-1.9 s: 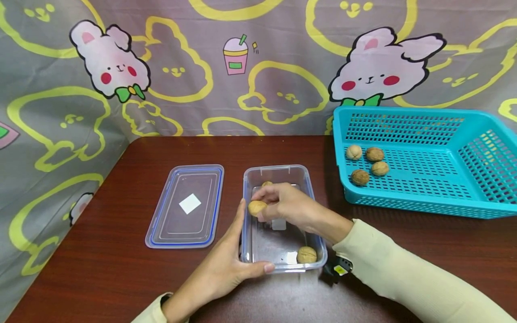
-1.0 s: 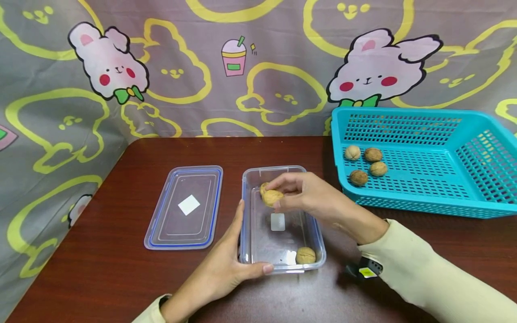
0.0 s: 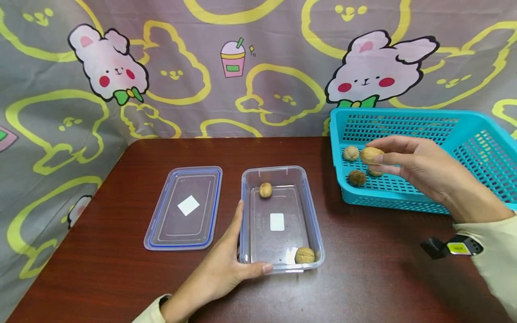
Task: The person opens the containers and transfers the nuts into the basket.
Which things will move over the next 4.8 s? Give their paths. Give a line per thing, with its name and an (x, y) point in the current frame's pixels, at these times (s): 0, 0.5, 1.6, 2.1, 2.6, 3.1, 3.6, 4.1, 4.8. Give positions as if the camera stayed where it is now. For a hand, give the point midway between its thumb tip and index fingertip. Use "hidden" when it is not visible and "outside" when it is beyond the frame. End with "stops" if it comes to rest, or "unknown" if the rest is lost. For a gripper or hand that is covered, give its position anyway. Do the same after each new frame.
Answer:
oval tan walnut: (372, 156) (394, 163) (395, 176) (398, 176) stops
right hand: (371, 153) (390, 159) (397, 173) (405, 172) unknown

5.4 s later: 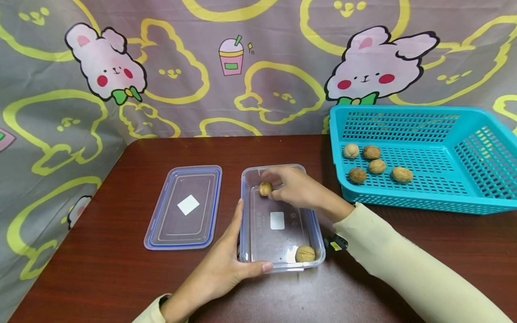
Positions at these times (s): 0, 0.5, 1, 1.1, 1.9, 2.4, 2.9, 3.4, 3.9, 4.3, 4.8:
round tan walnut: (265, 189) (257, 194) (256, 199) (256, 200) (256, 205) (255, 207) (254, 206) (253, 205) (256, 198) (265, 193) (303, 175)
right hand: (264, 185) (261, 194) (258, 197) (258, 197) (256, 200) (256, 203) (253, 207) (252, 205) (253, 200) (262, 193) (298, 173)

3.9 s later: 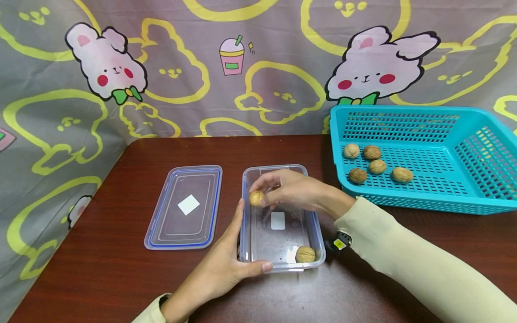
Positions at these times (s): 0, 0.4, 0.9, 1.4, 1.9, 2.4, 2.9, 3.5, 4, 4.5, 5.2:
round tan walnut: (257, 198) (266, 193) (304, 175) (355, 153) (396, 127) (400, 121) (394, 133) (387, 144) (388, 149) stops
right hand: (254, 200) (263, 193) (298, 173) (353, 149) (396, 125) (400, 119) (388, 129) (389, 142) (390, 147) (393, 139) (380, 127)

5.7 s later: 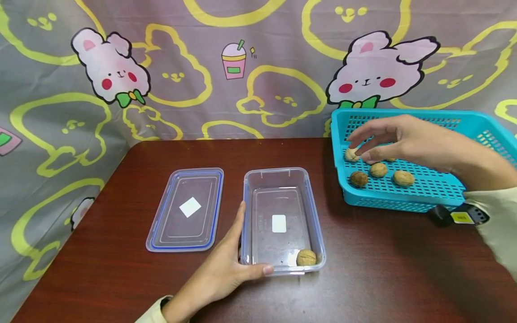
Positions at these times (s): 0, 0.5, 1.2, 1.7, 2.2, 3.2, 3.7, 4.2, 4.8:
yellowish walnut: (306, 258) (306, 258) (306, 258) (306, 258) (306, 258) (293, 258) (292, 257) (292, 252) (310, 219)
right hand: (354, 150) (326, 176) (288, 222) (296, 238) (298, 247) (292, 261) (290, 264) (291, 258) (308, 224)

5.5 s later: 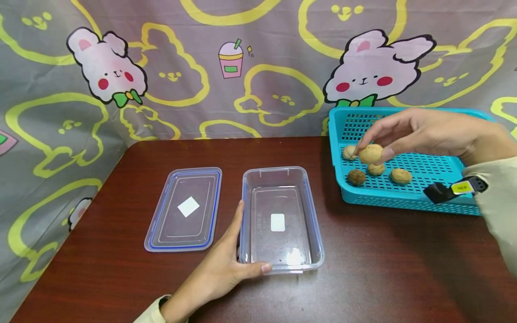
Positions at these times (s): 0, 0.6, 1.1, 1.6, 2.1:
yellowish walnut: (372, 154) (402, 137) (408, 147) (405, 158) (403, 161)
right hand: (371, 152) (404, 135) (407, 146) (403, 158) (403, 160)

